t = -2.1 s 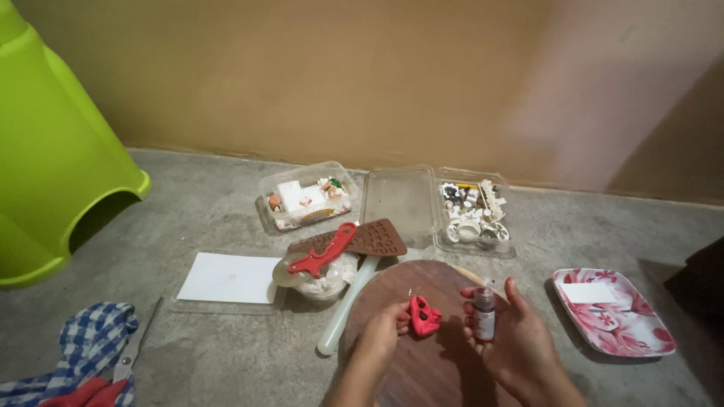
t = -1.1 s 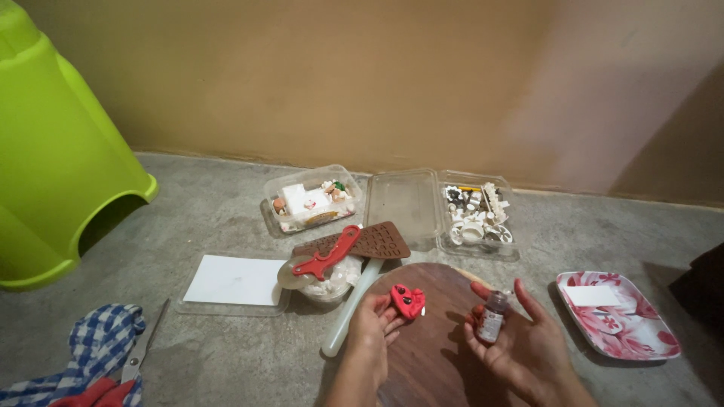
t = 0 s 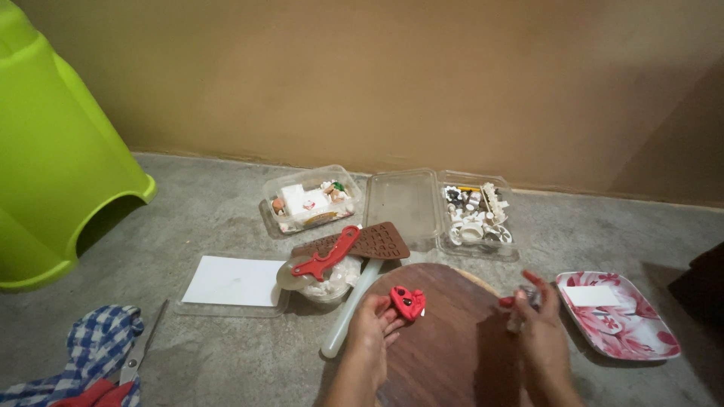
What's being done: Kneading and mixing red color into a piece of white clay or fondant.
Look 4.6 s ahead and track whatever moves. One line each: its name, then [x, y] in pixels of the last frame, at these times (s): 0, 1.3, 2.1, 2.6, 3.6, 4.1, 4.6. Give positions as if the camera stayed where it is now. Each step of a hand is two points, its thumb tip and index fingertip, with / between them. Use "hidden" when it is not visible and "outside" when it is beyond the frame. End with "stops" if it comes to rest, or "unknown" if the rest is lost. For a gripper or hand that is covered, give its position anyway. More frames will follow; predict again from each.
red fondant lump: [407, 303] [409, 305] [412, 322] [421, 322] [423, 330] [424, 335] [414, 338]
small food coloring bottle: [521, 308] [546, 339] stops
left hand: [376, 297]/[393, 299] [375, 303]/[391, 299] [380, 318]/[394, 315] [381, 307]/[406, 317] [407, 314]/[425, 325] [400, 320]/[416, 330] [414, 337]/[419, 338]
right hand: [518, 291]/[524, 276] [433, 337]/[434, 332] [438, 316]/[435, 310] [451, 315]/[438, 310] [431, 332]/[430, 318] [437, 326]/[432, 313] [432, 323]/[423, 322]

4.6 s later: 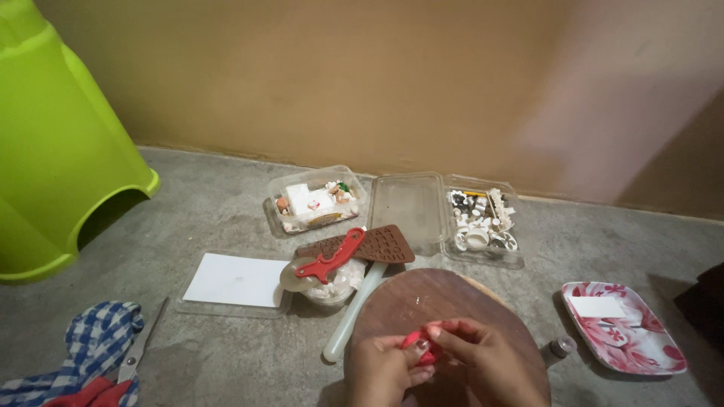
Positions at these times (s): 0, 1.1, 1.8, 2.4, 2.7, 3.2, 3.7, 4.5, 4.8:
red fondant lump: [420, 345] [427, 343] [423, 338] [435, 327] [416, 318] [417, 334] [432, 330] [421, 347] [445, 343]
left hand: [419, 344]/[423, 345] [426, 338]/[423, 337] [419, 321]/[417, 340] [417, 328]/[422, 335] [381, 320]/[397, 325] [418, 326]/[424, 342] [402, 307]/[433, 330] [426, 333]/[424, 347] [447, 346]/[448, 355]
right hand: [439, 331]/[429, 329] [442, 355]/[427, 335] [421, 342]/[431, 328] [464, 316]/[447, 319] [460, 308]/[436, 303] [428, 350]/[432, 316] [455, 314]/[453, 309] [434, 352]/[426, 327] [449, 321]/[447, 322]

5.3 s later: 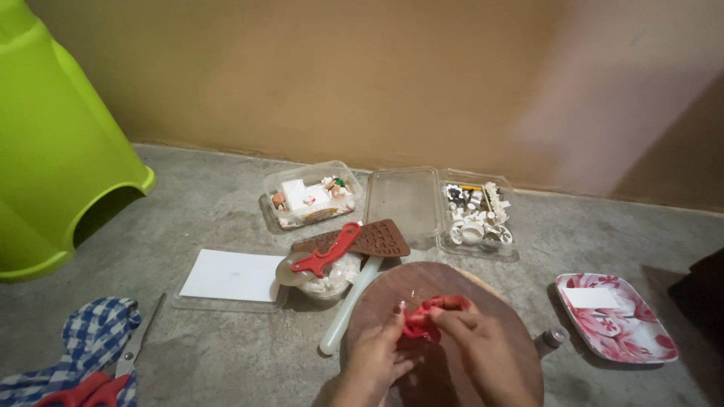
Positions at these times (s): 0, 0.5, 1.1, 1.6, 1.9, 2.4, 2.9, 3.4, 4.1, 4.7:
red fondant lump: [421, 323] [421, 329] [437, 305] [424, 330] [445, 337] [416, 331] [423, 332] [431, 309] [435, 327] [420, 331]
left hand: [395, 314]/[416, 323] [410, 325]/[420, 333] [404, 319]/[420, 325] [418, 328]/[425, 336] [442, 362]/[450, 355] [398, 316]/[419, 329] [408, 310]/[422, 332] [392, 309]/[416, 322] [428, 325]/[441, 323] [401, 321]/[420, 325]
right hand: [440, 317]/[429, 317] [422, 333]/[421, 316] [492, 297]/[466, 296] [425, 338]/[426, 318] [451, 320]/[445, 318] [427, 335]/[421, 324] [425, 326]/[424, 318] [466, 306]/[442, 302] [447, 315]/[439, 308] [428, 334]/[427, 319]

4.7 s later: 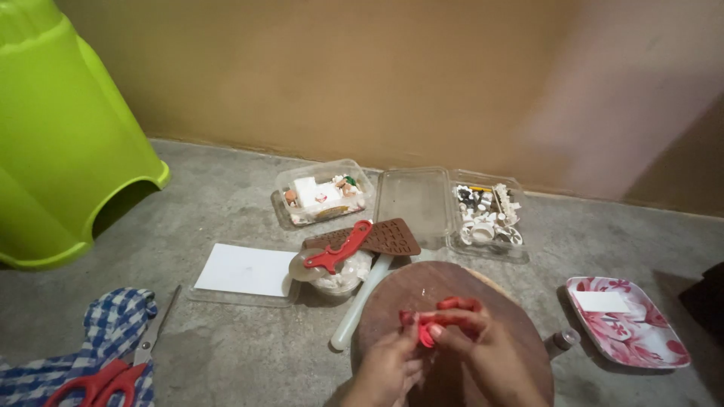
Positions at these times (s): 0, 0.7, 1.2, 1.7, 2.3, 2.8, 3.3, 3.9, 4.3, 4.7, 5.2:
red fondant lump: [428, 331] [462, 349] [426, 339] [461, 347] [419, 332] [472, 341] [428, 330] [466, 319] [435, 333] [472, 342] [428, 329]
left hand: [409, 321]/[427, 326] [461, 371]/[470, 376] [426, 334]/[432, 337] [458, 351]/[471, 365] [416, 319]/[426, 333] [472, 365]/[478, 360] [421, 320]/[437, 335] [430, 323]/[452, 344] [427, 324]/[440, 332] [464, 358]/[468, 361] [391, 310]/[445, 319]
right hand: [436, 334]/[435, 320] [475, 313]/[458, 312] [427, 373]/[431, 320] [467, 314]/[462, 319] [422, 356]/[428, 315] [499, 305]/[492, 304] [420, 352]/[438, 318] [504, 293]/[508, 276] [428, 348]/[439, 318] [494, 301]/[481, 314] [429, 339]/[437, 308]

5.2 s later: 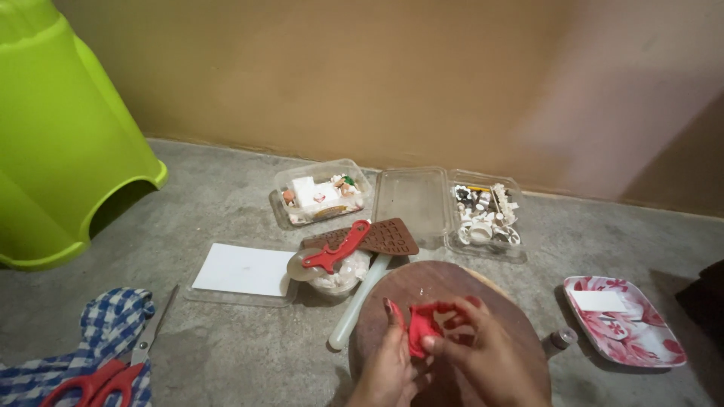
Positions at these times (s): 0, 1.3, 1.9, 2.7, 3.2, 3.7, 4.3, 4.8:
red fondant lump: [423, 329] [422, 333] [444, 321] [448, 315] [458, 316] [442, 330] [431, 326] [444, 331]
left hand: [387, 310]/[440, 318] [393, 315]/[429, 323] [410, 304]/[444, 315] [431, 314]/[440, 301] [445, 312]/[432, 298] [419, 332]/[422, 332] [400, 319]/[423, 330] [431, 340]/[435, 337]
right hand: [424, 339]/[432, 308] [418, 351]/[424, 297] [449, 318]/[447, 314] [474, 298]/[443, 300] [475, 317]/[472, 301] [484, 317]/[474, 309] [417, 341]/[432, 295] [455, 316]/[443, 321]

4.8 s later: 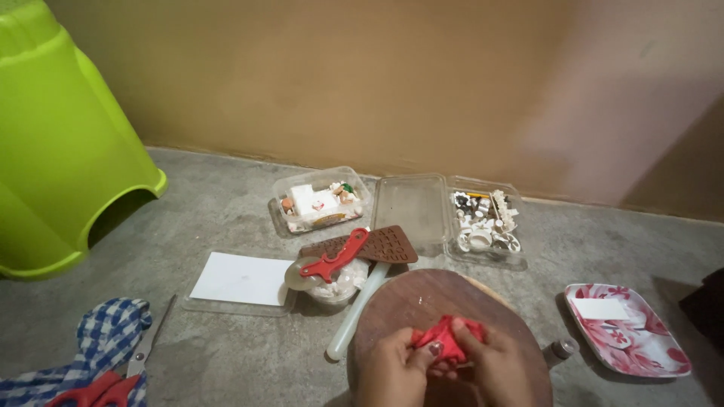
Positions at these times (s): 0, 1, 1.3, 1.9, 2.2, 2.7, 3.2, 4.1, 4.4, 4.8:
red fondant lump: [447, 339] [404, 333] [422, 336] [454, 345] [433, 329] [436, 333] [451, 332] [415, 337] [417, 345] [424, 327]
left hand: [434, 349]/[438, 345] [356, 302]/[429, 320] [411, 320]/[423, 338] [453, 359]/[459, 353] [402, 314]/[428, 334] [449, 338]/[446, 361] [422, 339]/[421, 350] [435, 342]/[429, 349] [419, 333]/[426, 336] [382, 327]/[390, 325]
right hand: [458, 323]/[445, 329] [414, 354]/[401, 318] [421, 356]/[423, 320] [473, 323]/[480, 300] [462, 331]/[463, 282] [447, 335]/[443, 325] [519, 312]/[497, 310] [426, 361]/[421, 323] [426, 347]/[435, 324] [469, 320]/[462, 314]

